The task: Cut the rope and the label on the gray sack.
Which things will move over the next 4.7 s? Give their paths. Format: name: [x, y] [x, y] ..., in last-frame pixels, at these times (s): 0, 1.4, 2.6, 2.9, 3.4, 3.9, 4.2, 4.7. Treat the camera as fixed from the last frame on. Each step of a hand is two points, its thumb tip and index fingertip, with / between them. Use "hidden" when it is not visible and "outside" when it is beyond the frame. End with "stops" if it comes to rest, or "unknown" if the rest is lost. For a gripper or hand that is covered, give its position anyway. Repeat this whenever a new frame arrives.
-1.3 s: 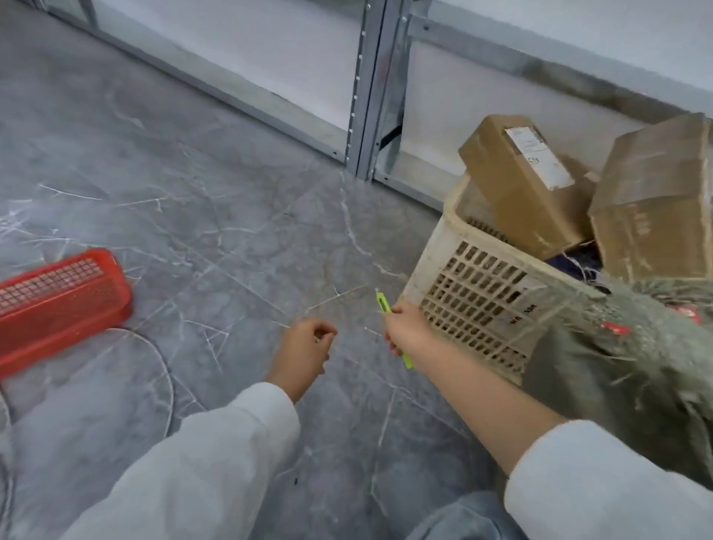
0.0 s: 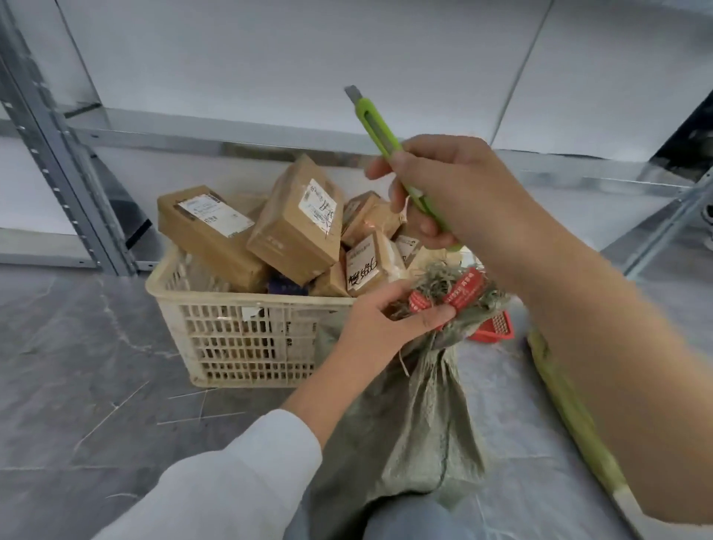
green utility knife: [399, 161] [422, 294] [427, 285] [420, 290] [416, 291] [439, 283] [428, 287] [407, 312]
gray woven sack with red label: [407, 418] [400, 411] [400, 383] [397, 388] [400, 390] [403, 390] [400, 393] [393, 408]
left hand: [454, 315]/[448, 284] [398, 316]/[386, 279] [378, 294]/[371, 261] [370, 294]/[365, 262] [379, 293]/[371, 262] [393, 293]/[381, 263] [381, 296]/[373, 263] [363, 278]/[355, 284]
right hand: [395, 161]/[371, 181] [411, 267]/[397, 285] [427, 289]/[412, 271] [420, 292]/[406, 279] [416, 290]/[404, 281] [428, 283]/[431, 278] [412, 289]/[418, 283] [394, 313]/[390, 312]

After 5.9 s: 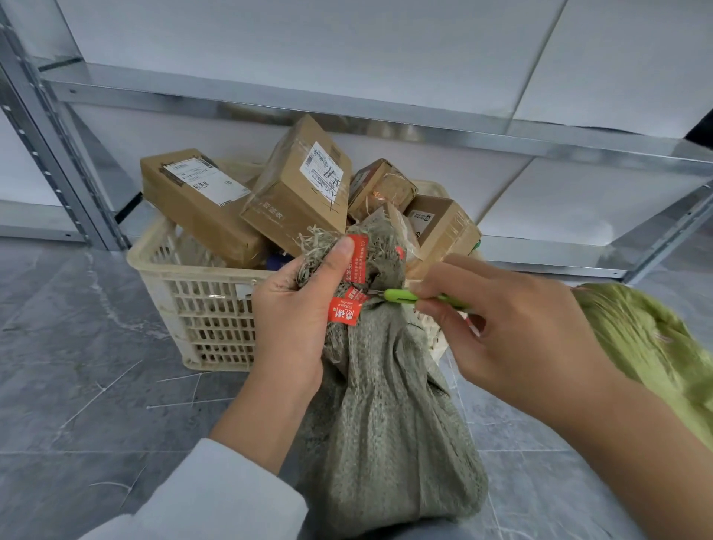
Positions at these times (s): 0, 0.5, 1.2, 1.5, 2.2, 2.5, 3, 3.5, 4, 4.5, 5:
green utility knife: [429, 298] [453, 265] [463, 309] [456, 318] [474, 290] [472, 295] [449, 296] [456, 295] [458, 324] [479, 330] [569, 279]
gray woven sack with red label: [392, 412] [413, 412] [400, 404] [401, 411] [414, 415] [414, 423] [412, 423] [420, 428] [408, 441] stops
left hand: [350, 247]/[347, 247] [365, 249]/[375, 248] [413, 280]/[391, 251] [415, 280]/[400, 259] [428, 310]/[427, 285] [430, 308]/[427, 282] [437, 315]/[429, 289] [429, 305]/[418, 291] [428, 320]/[401, 322] [432, 324]/[406, 327] [433, 309]/[407, 312]
right hand: [426, 302]/[425, 306] [410, 293]/[431, 268] [443, 268]/[429, 275] [441, 280]/[423, 290] [456, 291]/[431, 264] [466, 297]/[436, 281] [461, 300]/[430, 291] [481, 291]/[450, 295] [498, 324]/[457, 328] [506, 335]/[469, 332] [576, 284]/[551, 254]

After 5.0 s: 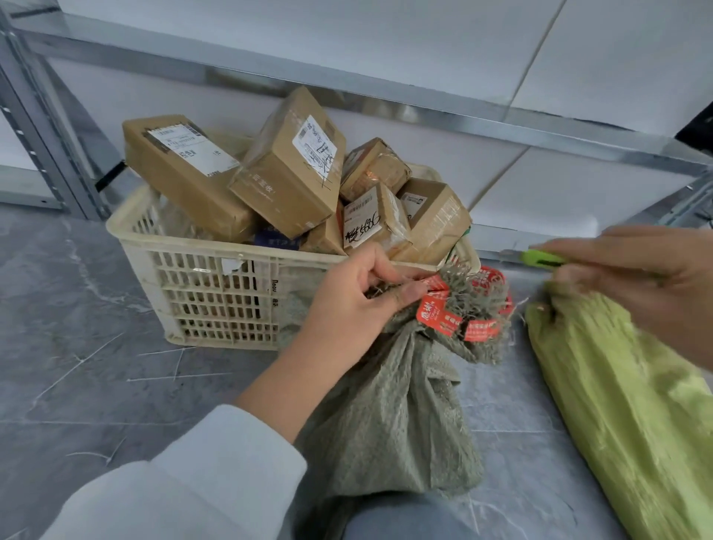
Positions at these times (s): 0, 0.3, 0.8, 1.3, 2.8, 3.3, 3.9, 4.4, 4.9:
green utility knife: [557, 261] [472, 255] [475, 274] [465, 276] [470, 230] [513, 274] [521, 313] [534, 333] [497, 338]
gray woven sack with red label: [390, 412] [404, 412] [403, 415] [401, 416] [403, 424] [413, 422] [424, 421] [423, 427] [409, 429]
left hand: [422, 287]/[396, 290] [433, 299]/[412, 267] [423, 266]/[419, 274] [427, 273]/[418, 280] [436, 280]/[430, 287] [450, 298]/[442, 301] [479, 352]/[474, 312] [478, 357]/[478, 318] [461, 366]/[465, 325]
right hand: [563, 266]/[541, 236] [477, 278]/[455, 284] [474, 276]/[455, 247] [462, 290]/[449, 233] [474, 253]/[435, 266] [533, 269]/[488, 275] [526, 295]/[495, 310] [520, 331]/[505, 328] [500, 340]/[504, 348]

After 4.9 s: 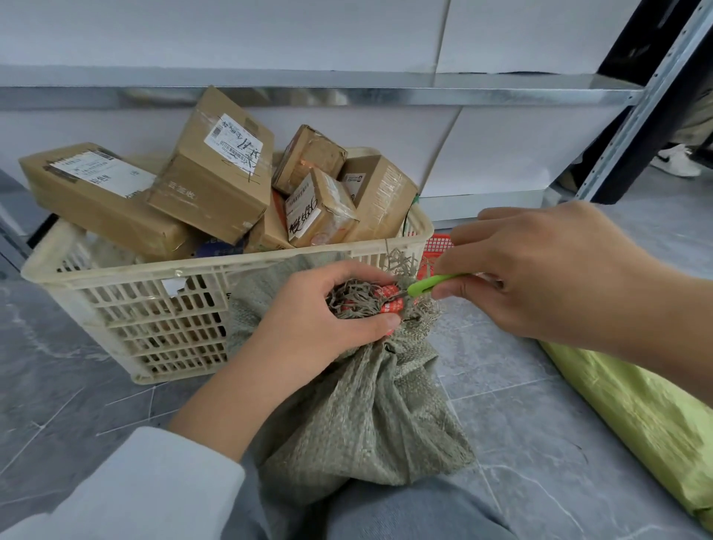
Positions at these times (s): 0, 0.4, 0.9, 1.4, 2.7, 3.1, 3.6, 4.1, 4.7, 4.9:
green utility knife: [435, 283] [423, 293] [420, 298] [417, 201] [368, 264] [440, 316] [453, 414] [461, 476] stops
gray woven sack with red label: [362, 401] [354, 408] [353, 412] [354, 393] [347, 400] [363, 394] [370, 392] [368, 390] [308, 384] [299, 369]
left hand: [405, 321]/[400, 278] [397, 328]/[397, 287] [360, 347]/[368, 297] [354, 303]/[357, 262] [328, 238]/[353, 273] [335, 246]/[341, 291] [353, 249]/[359, 288] [344, 247]/[351, 285] [263, 241]/[286, 256] [277, 248]/[294, 262]
right hand: [434, 282]/[446, 292] [431, 284]/[423, 289] [428, 289]/[442, 297] [425, 200]/[410, 230] [361, 248]/[342, 266] [437, 302]/[430, 301] [451, 459]/[452, 468] [443, 331]/[434, 332] [289, 264]/[288, 263] [310, 278]/[299, 268]

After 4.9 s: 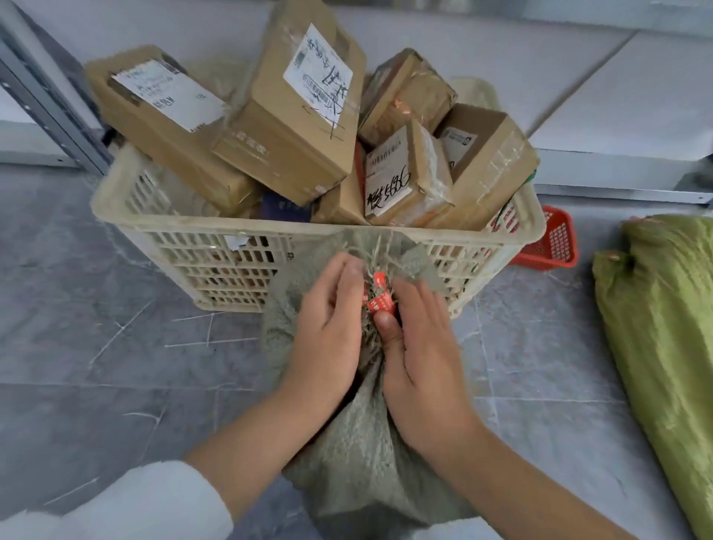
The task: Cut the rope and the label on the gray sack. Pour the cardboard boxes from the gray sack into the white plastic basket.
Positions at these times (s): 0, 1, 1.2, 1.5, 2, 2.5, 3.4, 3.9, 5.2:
gray woven sack with red label: [362, 423] [398, 519] hidden hidden hidden hidden hidden hidden hidden
left hand: [357, 259]/[375, 286] [333, 379]/[331, 418] [277, 222]/[315, 258] unknown
right hand: [390, 306]/[378, 283] [372, 464]/[380, 457] unknown

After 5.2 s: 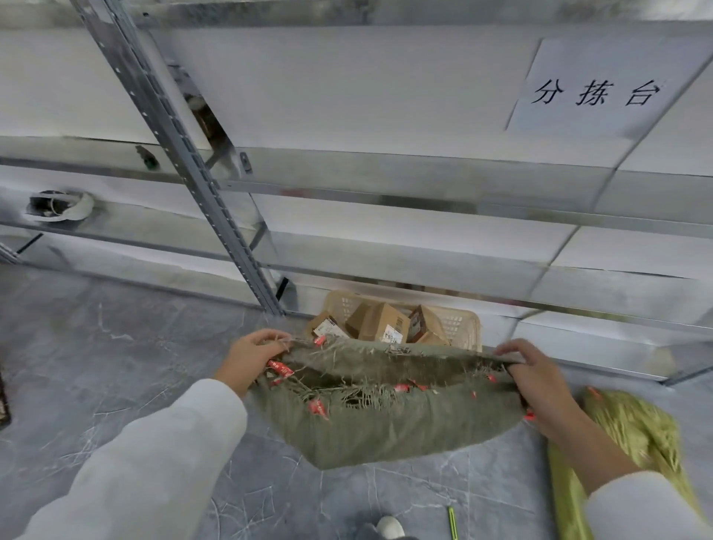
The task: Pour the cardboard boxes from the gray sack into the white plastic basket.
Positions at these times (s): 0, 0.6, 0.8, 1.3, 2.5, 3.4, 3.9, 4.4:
gray woven sack with red label: [384, 406] [377, 410] [377, 377] [387, 341] [397, 360] [398, 313] [399, 284] [395, 289]
left hand: [290, 344]/[293, 343] [388, 336]/[389, 342] [391, 313]/[390, 324] [400, 306]/[394, 286] [410, 322]/[406, 327] unknown
right hand: [508, 372]/[489, 358] [377, 384]/[392, 326] [385, 340]/[394, 318] [418, 312]/[418, 316] [407, 322]/[412, 308] unknown

